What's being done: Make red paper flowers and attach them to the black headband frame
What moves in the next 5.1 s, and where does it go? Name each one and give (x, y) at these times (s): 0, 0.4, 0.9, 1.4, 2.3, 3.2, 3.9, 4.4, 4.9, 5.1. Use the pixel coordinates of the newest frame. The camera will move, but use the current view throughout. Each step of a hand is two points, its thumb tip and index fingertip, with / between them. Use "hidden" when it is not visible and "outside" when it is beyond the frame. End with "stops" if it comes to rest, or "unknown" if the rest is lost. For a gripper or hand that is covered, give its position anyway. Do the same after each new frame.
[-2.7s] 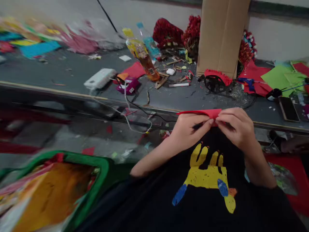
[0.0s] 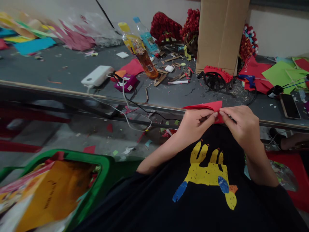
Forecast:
red paper sheet: (211, 108) (212, 108) (212, 107) (212, 108) (212, 108) (216, 106) (215, 92) (214, 104) stops
left hand: (218, 114)/(218, 122) (217, 114)/(217, 122) (218, 113)/(219, 121) (217, 112)/(218, 120) (216, 113)/(214, 121) (219, 97)/(219, 103) (207, 92)/(208, 92) (207, 94)/(211, 93) (205, 102)/(210, 99) (206, 118)/(210, 112)
right hand: (222, 115)/(216, 112) (222, 114)/(217, 113) (222, 114)/(216, 112) (221, 111)/(218, 112) (220, 108)/(219, 111) (234, 112)/(244, 97) (221, 95)/(218, 95) (225, 97)/(218, 93) (221, 104)/(214, 103) (221, 105)/(214, 103)

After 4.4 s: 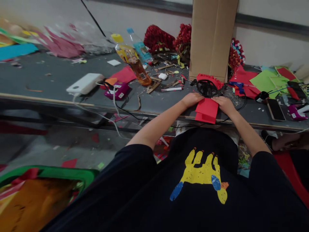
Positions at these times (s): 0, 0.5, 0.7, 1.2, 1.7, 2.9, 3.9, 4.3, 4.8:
left hand: (200, 100)/(203, 99) (198, 108)/(203, 105) (200, 124)/(203, 117) (201, 115)/(204, 114) (197, 110)/(201, 110) (198, 111)/(198, 107) (198, 106)/(198, 104) (198, 106)/(198, 104) (208, 113)/(209, 107)
right hand: (217, 102)/(211, 99) (214, 109)/(207, 108) (214, 110)/(207, 109) (216, 106)/(210, 104) (220, 105)/(214, 102) (214, 113)/(208, 110) (213, 113)/(208, 110) (213, 113)/(208, 110) (210, 115)/(208, 110)

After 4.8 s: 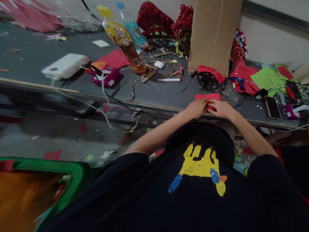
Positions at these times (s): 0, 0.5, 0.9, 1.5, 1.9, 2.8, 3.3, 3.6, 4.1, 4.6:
red paper sheet: (209, 99) (211, 102) (208, 102) (201, 100) (205, 101) (207, 102) (193, 94) (202, 97) (206, 107) (207, 112)
left hand: (207, 108)/(208, 102) (208, 108)/(208, 100) (216, 105)/(215, 100) (219, 107)/(220, 97) (218, 107)/(219, 97) (203, 106)/(210, 101) (188, 84)/(188, 90) (196, 87)/(196, 91) (195, 101)/(194, 94) (194, 98)/(197, 101)
right hand: (209, 110)/(207, 105) (222, 104)/(221, 103) (222, 104)/(220, 101) (220, 102)/(219, 94) (222, 106)/(222, 104) (229, 108)/(225, 104) (218, 113)/(216, 108) (224, 113)/(221, 110) (221, 110)/(219, 109) (225, 110)/(224, 110)

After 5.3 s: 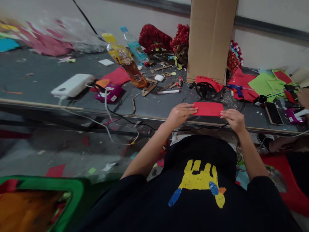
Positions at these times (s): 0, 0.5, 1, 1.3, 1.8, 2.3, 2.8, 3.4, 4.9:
red paper sheet: (208, 110) (206, 114) (209, 114) (208, 114) (205, 114) (207, 114) (207, 95) (204, 110) (206, 114)
left hand: (192, 114)/(198, 115) (195, 119)/(198, 111) (193, 119)/(196, 107) (194, 118)/(197, 106) (195, 119)/(196, 105) (197, 112)/(197, 107) (198, 100)/(196, 99) (195, 106)/(196, 104) (201, 118)/(205, 111)
right hand: (222, 117)/(219, 117) (217, 122)/(215, 123) (188, 120)/(193, 108) (196, 116)/(201, 107) (216, 115)/(219, 108) (227, 110)/(231, 105) (214, 102)/(213, 101) (213, 109)/(211, 108) (209, 117)/(207, 111)

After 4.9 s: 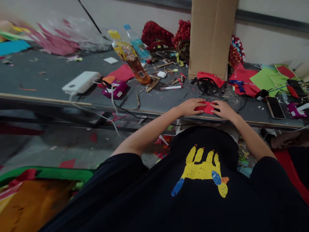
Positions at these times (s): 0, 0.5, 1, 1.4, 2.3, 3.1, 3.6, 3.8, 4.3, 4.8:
red paper sheet: (208, 108) (204, 108) (203, 107) (204, 108) (209, 108) (205, 103) (203, 99) stops
black power cord: (198, 124) (198, 124) (198, 124) (198, 124) (198, 124) (198, 124) (225, 120) (225, 115) (224, 109) (222, 100)
left hand: (203, 112)/(206, 105) (203, 111)/(207, 103) (204, 111)/(205, 101) (204, 111)/(205, 101) (204, 109)/(204, 101) (200, 103)/(197, 96) (206, 110)/(207, 109) (218, 120)/(218, 118) (217, 113)/(218, 114) (217, 104)/(216, 105)
right hand: (211, 111)/(209, 105) (208, 110)/(206, 104) (207, 108)/(205, 104) (208, 107)/(207, 104) (212, 118)/(209, 114) (222, 128)/(220, 131) (224, 121)/(222, 120) (222, 120)/(221, 119) (223, 110)/(221, 109) (221, 100)/(220, 101)

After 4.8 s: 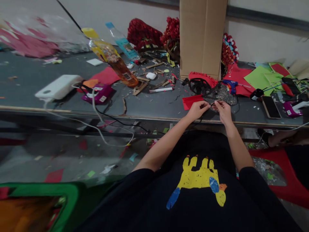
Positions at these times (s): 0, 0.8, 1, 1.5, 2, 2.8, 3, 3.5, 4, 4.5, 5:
left hand: (210, 106)/(210, 107) (208, 108)/(208, 111) (208, 108)/(206, 113) (207, 108)/(205, 113) (209, 106)/(209, 107) (210, 109)/(208, 109) (209, 109)/(208, 110) (208, 105)/(208, 107) (208, 107)/(208, 109) stops
right hand: (215, 101)/(214, 102) (209, 105)/(210, 107) stops

